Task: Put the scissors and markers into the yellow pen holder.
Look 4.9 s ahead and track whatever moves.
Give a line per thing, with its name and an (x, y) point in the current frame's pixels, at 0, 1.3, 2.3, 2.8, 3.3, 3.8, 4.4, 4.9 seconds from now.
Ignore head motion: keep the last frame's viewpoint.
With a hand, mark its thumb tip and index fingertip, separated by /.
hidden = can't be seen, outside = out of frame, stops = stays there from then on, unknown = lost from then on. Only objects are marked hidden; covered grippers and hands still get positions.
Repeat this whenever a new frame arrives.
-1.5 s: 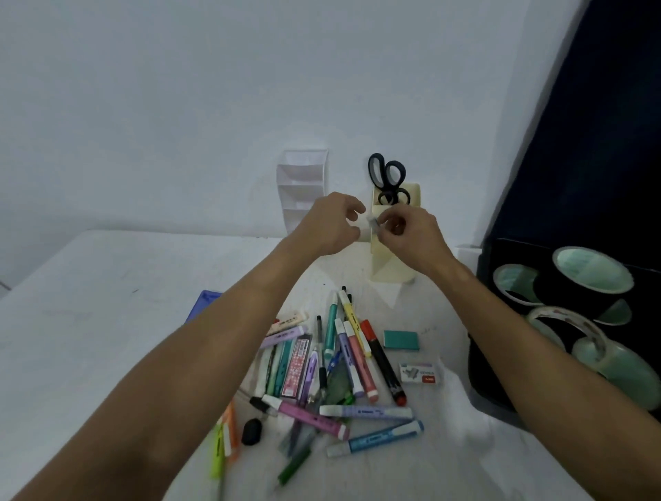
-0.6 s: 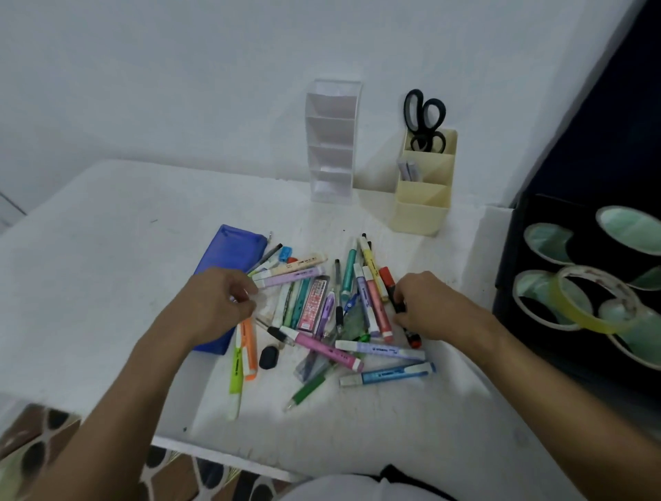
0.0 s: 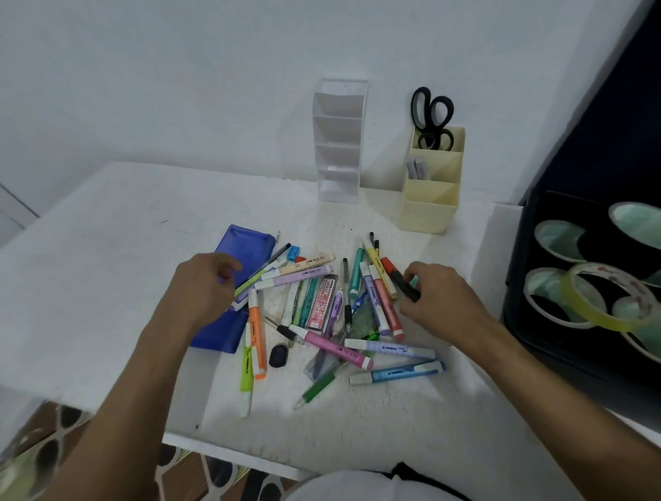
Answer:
black marker with red ends: (405, 285) (401, 214) (470, 143) (450, 165) (430, 158) stops
white marker with red cap: (299, 259) (307, 258) (441, 139) (432, 163) stops
left hand: (227, 273)/(237, 265) (299, 300)/(284, 303) (444, 124)/(436, 131) (444, 164)/(428, 165) (407, 171)/(411, 143) (365, 183)/(368, 170) (348, 267)/(344, 267) (354, 263)/(346, 251)
right hand: (395, 297)/(402, 282) (412, 209)/(411, 193) (478, 140)/(478, 130) (450, 167)/(449, 158) (446, 183)/(450, 143) (410, 189)/(402, 178) (377, 234)/(377, 238) (363, 237)/(373, 231)

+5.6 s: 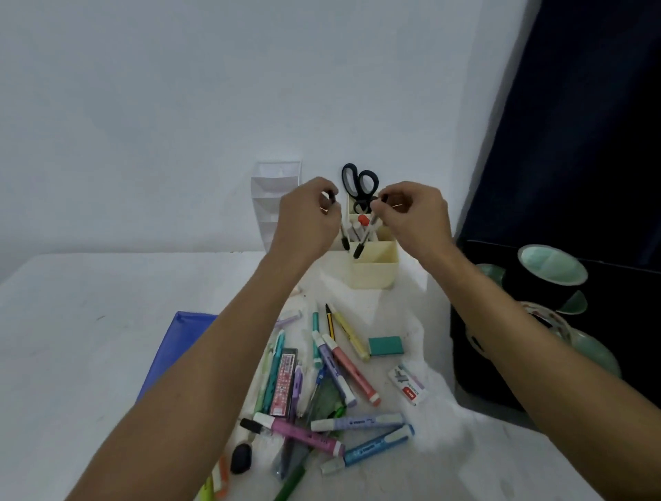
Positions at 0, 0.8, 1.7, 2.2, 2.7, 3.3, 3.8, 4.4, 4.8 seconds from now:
clear pen with black grip: (339, 222) (346, 254) (352, 256) stops
clear pen with black grip: (369, 230) (361, 254) stops
clear pen with black grip: hidden hidden hidden (218, 353) (217, 329) (215, 299) (304, 236) (370, 232) (368, 242)
clear pen with black grip: (250, 425) (250, 425) (250, 425) (242, 419) (245, 373) (281, 296) (353, 207) (393, 221) (383, 243)
left hand: (333, 200)/(337, 192) (351, 254)/(351, 244) (188, 371)/(191, 365) (195, 359)/(201, 367) (217, 351)/(209, 367) (224, 291)/(216, 252) (301, 208)/(304, 191) (376, 221)/(371, 214) (382, 249)/(368, 243)
right hand: (375, 202)/(377, 198) (360, 258)/(359, 240) (245, 360)/(239, 352) (237, 438)/(245, 410) (255, 370)/(259, 373) (299, 293)/(291, 308) (360, 226)/(352, 214) (384, 225)/(384, 221) (374, 252)/(373, 253)

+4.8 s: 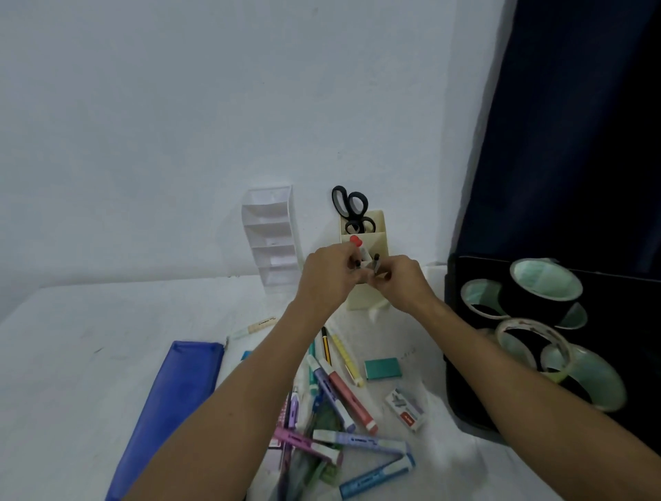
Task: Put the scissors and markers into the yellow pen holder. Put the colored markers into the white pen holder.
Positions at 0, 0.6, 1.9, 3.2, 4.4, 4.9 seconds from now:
clear pen with black grip: (358, 264) (355, 275) (366, 276) stops
clear pen with black grip: (375, 263) (363, 275) (372, 276) stops
light green highlighter: (180, 436) (180, 436) (180, 436) (192, 231) (243, 221) (245, 220)
pale lilac highlighter: (265, 353) (265, 353) (265, 353) (267, 217) (259, 223) (258, 219)
left hand: (373, 271)/(359, 265) (348, 280)/(347, 262) (228, 315)/(228, 300) (202, 231)/(201, 230) (250, 218)/(246, 225) (247, 236)/(254, 212)
right hand: (366, 273)/(366, 274) (366, 284)/(365, 270) (278, 314)/(267, 301) (275, 221)/(276, 216) (262, 218)/(262, 225) (268, 230)/(249, 210)

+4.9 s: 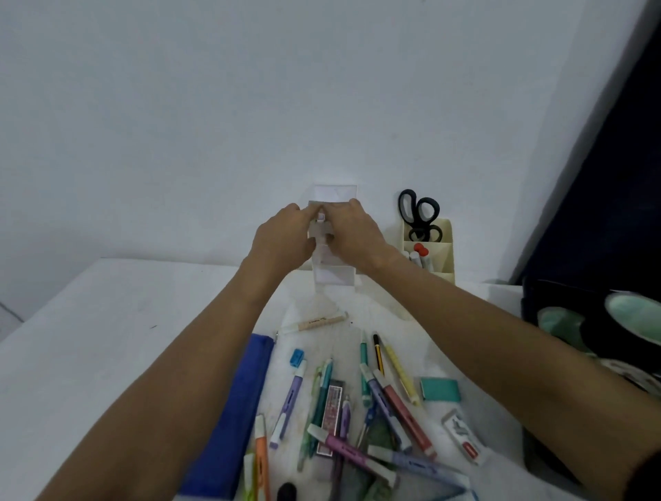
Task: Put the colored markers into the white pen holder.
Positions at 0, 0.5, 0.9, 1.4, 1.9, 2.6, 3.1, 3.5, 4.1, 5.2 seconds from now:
pale peach highlighter: (315, 323) (315, 323) (335, 325) (313, 289) (310, 198) (323, 208) (325, 214) (328, 217) stops
teal highlighter: (365, 370) (365, 370) (367, 387) (359, 303) (360, 221) (344, 222) stops
left hand: (312, 233)/(320, 208) (309, 317)/(311, 298) (327, 322)/(326, 309) (317, 299)/(316, 270) (313, 203)/(314, 191) (327, 210)/(321, 217) (318, 218)/(321, 229) (324, 219)/(331, 214) (326, 222)/(335, 207) (292, 390)/(277, 398)
right hand: (332, 228)/(315, 206) (357, 334)/(369, 329) (357, 356)/(373, 346) (352, 293)/(349, 299) (369, 221)/(363, 220) (341, 228)/(352, 232) (341, 217)/(341, 226) (345, 220)/(342, 227) (341, 225)/(334, 211) (368, 385)/(381, 367)

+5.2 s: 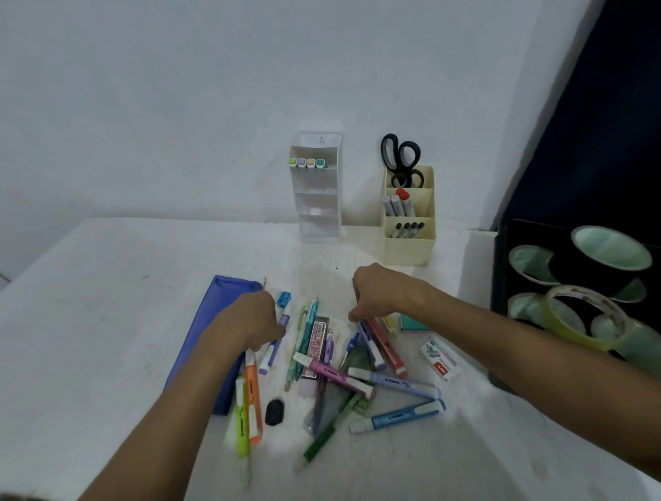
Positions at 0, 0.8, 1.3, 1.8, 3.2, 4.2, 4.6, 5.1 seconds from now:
purple highlighter: (273, 346) (283, 301) (288, 294) (273, 221) (298, 189) stops
purple highlighter: (370, 344) (348, 321) (332, 311) (331, 226) (309, 190) stops
coral red highlighter: (387, 346) (387, 346) (387, 346) (387, 346) (387, 346) (387, 346) (387, 346) (383, 331)
pale yellow highlighter: (391, 324) (391, 324) (391, 324) (391, 324) (391, 324) (391, 324) (380, 299) (385, 294)
left hand: (280, 326)/(265, 332) (284, 299)/(275, 298) (282, 290)/(281, 299) (263, 217)/(258, 212) (301, 187)/(300, 188) (295, 253)/(294, 237) (366, 324)/(375, 314) (365, 317)/(368, 312)
right hand: (349, 318)/(362, 302) (343, 334)/(367, 322) (327, 333)/(343, 324) (322, 220)/(320, 226) (311, 190)/(307, 188) (339, 261)/(337, 255) (379, 318)/(394, 306) (393, 302)/(405, 297)

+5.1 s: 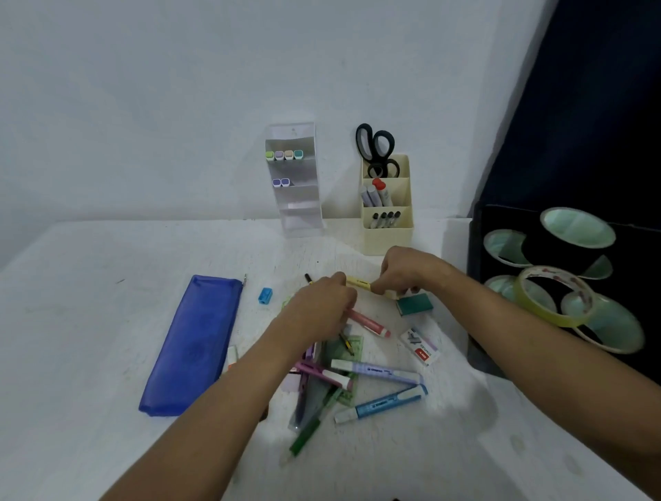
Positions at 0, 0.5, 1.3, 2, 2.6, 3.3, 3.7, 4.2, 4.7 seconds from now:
coral red highlighter: (364, 321) (352, 282) (274, 171) (287, 176) (293, 182) stops
pale yellow highlighter: (364, 284) (355, 264) (318, 174) (301, 180) stops
orange highlighter: (237, 382) (237, 382) (237, 382) (237, 382) (237, 382) (237, 382) (237, 382) (242, 393) (252, 364)
neon yellow-green highlighter: (222, 403) (222, 403) (222, 403) (222, 403) (222, 403) (222, 403) (222, 403) (223, 429) (223, 436)
left hand: (346, 309)/(350, 303) (338, 285)/(339, 271) (283, 168)/(277, 147) (295, 177)/(295, 175) (293, 183)/(295, 185) (293, 198)/(295, 178) (253, 249)/(253, 232) (225, 383)/(216, 393) (232, 390)/(234, 376)
right hand: (373, 292)/(386, 286) (359, 268)/(360, 273) (318, 178)/(327, 187) (299, 181)/(297, 181) (307, 182)/(304, 176) (306, 193)/(300, 184) (280, 247)/(272, 239) (231, 377)/(218, 362) (261, 340)/(247, 350)

